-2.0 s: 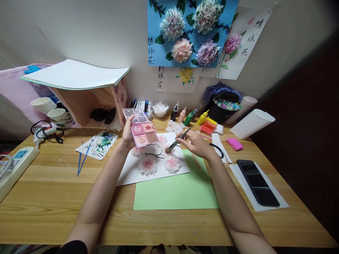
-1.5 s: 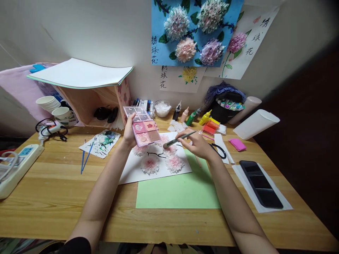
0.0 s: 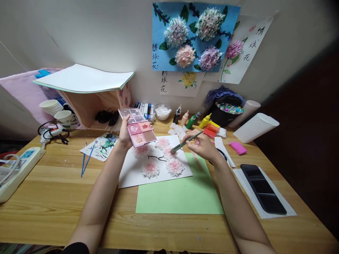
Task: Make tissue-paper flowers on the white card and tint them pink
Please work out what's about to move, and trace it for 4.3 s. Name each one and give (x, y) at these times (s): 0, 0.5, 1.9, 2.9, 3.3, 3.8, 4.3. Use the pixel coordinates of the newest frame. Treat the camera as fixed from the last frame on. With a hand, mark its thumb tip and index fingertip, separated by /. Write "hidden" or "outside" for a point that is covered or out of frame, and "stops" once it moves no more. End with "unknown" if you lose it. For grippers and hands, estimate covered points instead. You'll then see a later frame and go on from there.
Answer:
pink blush palette: (139, 128) (126, 125) (148, 132) (152, 135) stops
green-handled makeup brush: (186, 141) (181, 134) (181, 138) (181, 140) (181, 140) (183, 132) (190, 129)
left hand: (130, 115)/(146, 117) (115, 112)/(134, 112) (142, 119)/(155, 121) (147, 122)/(159, 127) stops
right hand: (187, 142)/(183, 143) (183, 134)/(179, 133) (185, 140)/(177, 137) (182, 141)/(177, 139) (183, 139)/(177, 139) (195, 124)/(189, 131) (204, 124)/(198, 128)

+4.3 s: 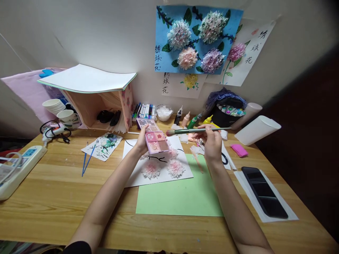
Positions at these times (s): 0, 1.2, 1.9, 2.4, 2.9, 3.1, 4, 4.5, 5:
pink blush palette: (154, 136) (144, 131) (142, 130) (141, 130) (151, 134) (151, 135) (148, 133) (138, 128) (136, 127)
green-handled makeup brush: (192, 131) (185, 142) (176, 141) (179, 139) (183, 136) (183, 136) (190, 130) (178, 140) (177, 137)
left hand: (149, 125)/(160, 128) (138, 119)/(150, 121) (135, 118)/(150, 121) (133, 117)/(148, 120) (146, 122)/(156, 124) (146, 122)/(157, 126) (142, 121)/(153, 124) (132, 116)/(144, 119) (129, 115)/(142, 117)
right hand: (206, 126)/(199, 130) (184, 139)/(183, 142) (178, 142)/(173, 141) (181, 141)/(176, 143) (190, 138)/(181, 136) (188, 139)/(180, 137) (196, 133)/(188, 132) (179, 139)/(174, 141) (180, 137)/(174, 139)

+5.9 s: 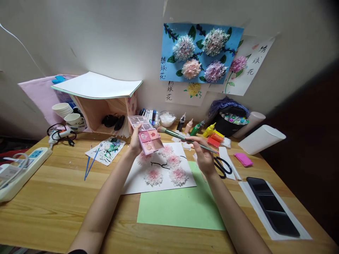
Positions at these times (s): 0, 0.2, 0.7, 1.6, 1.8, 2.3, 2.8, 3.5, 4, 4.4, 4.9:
pink blush palette: (147, 135) (150, 136) (150, 137) (156, 140) (156, 140) (156, 140) (139, 132) stops
green-handled makeup brush: (185, 139) (183, 142) (184, 146) (180, 149) (181, 151) (190, 139) (184, 143) (186, 145) (183, 147) (182, 149) (187, 150)
left hand: (142, 123)/(153, 126) (146, 125)/(159, 129) (146, 125)/(157, 128) (147, 125)/(164, 131) (147, 125)/(166, 133) (146, 124)/(162, 130) (126, 118)/(144, 121) stops
right hand: (194, 142)/(186, 139) (189, 145)/(182, 142) (189, 148)/(182, 145) (187, 154)/(178, 150) (189, 153)/(179, 151) (206, 138)/(198, 139) (190, 139)/(186, 142) (191, 140)/(186, 145) (185, 145)/(181, 149) (185, 148)/(182, 151) (189, 145)/(187, 151)

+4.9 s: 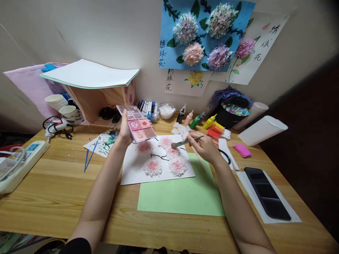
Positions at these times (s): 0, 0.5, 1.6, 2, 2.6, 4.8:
pink blush palette: (138, 124) (138, 124) (66, 155) (42, 165) (66, 164) (65, 157)
green-handled makeup brush: (186, 142) (191, 136) (157, 146) (118, 150) (72, 161) (71, 162)
white card with tissue-paper flowers: (158, 159) (158, 159) (158, 159) (158, 159) (158, 159) (156, 143)
right hand: (189, 137)/(187, 142) (193, 132)/(190, 136) (163, 147)/(156, 147) (123, 148)/(119, 150) (73, 169)/(63, 170) (200, 160)/(193, 156)

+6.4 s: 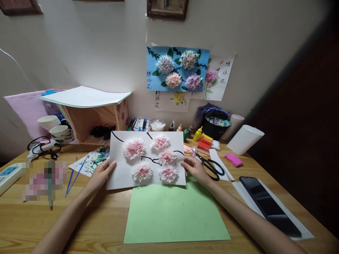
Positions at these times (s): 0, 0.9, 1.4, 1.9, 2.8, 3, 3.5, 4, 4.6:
right hand: (180, 162)/(179, 163) (185, 162)/(185, 166) (185, 162)/(185, 166) (184, 162)/(186, 168) (184, 163)/(182, 164) (185, 164)/(183, 165) (184, 163)/(181, 162) stops

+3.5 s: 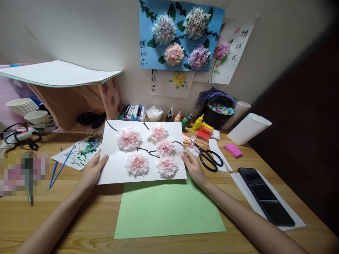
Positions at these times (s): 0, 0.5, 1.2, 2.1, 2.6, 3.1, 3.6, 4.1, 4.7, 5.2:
white card with tissue-paper flowers: (144, 151) (145, 152) (146, 151) (150, 158) (150, 154) (149, 153) (148, 154) (148, 154) (146, 163) (150, 174)
right hand: (181, 155)/(178, 154) (181, 154)/(179, 155) (182, 153)/(177, 153) (183, 152)/(183, 151) (185, 151)/(186, 152) (185, 151)/(186, 151) (183, 154)/(182, 154) (182, 155)/(181, 155) (190, 148)/(188, 147) (191, 149)/(191, 150)

